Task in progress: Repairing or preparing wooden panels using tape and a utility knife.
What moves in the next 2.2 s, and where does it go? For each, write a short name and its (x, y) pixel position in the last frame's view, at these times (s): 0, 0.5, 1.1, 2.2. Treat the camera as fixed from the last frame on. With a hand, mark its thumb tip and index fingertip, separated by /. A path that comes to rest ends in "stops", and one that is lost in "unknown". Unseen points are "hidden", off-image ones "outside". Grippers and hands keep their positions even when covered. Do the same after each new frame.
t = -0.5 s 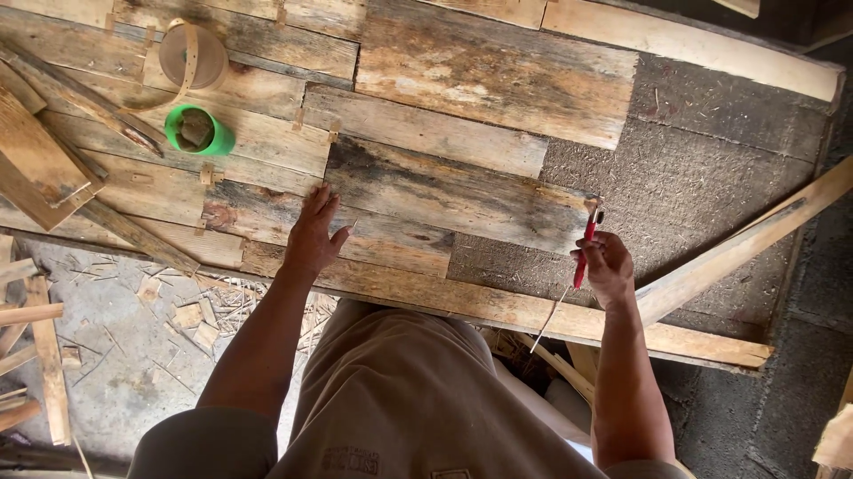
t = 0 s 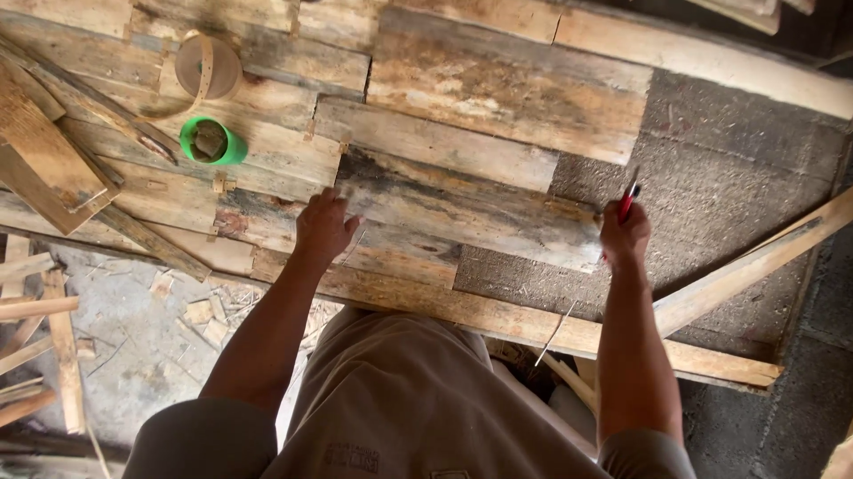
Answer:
red utility knife: (626, 202) (654, 155) (657, 159) (655, 165)
left hand: (362, 219)/(347, 195) (376, 174)/(355, 165) (427, 144)/(409, 102) (430, 149)/(405, 102)
right hand: (611, 206)/(608, 210) (641, 156)/(646, 153) (645, 164)/(641, 154) (641, 167)/(644, 162)

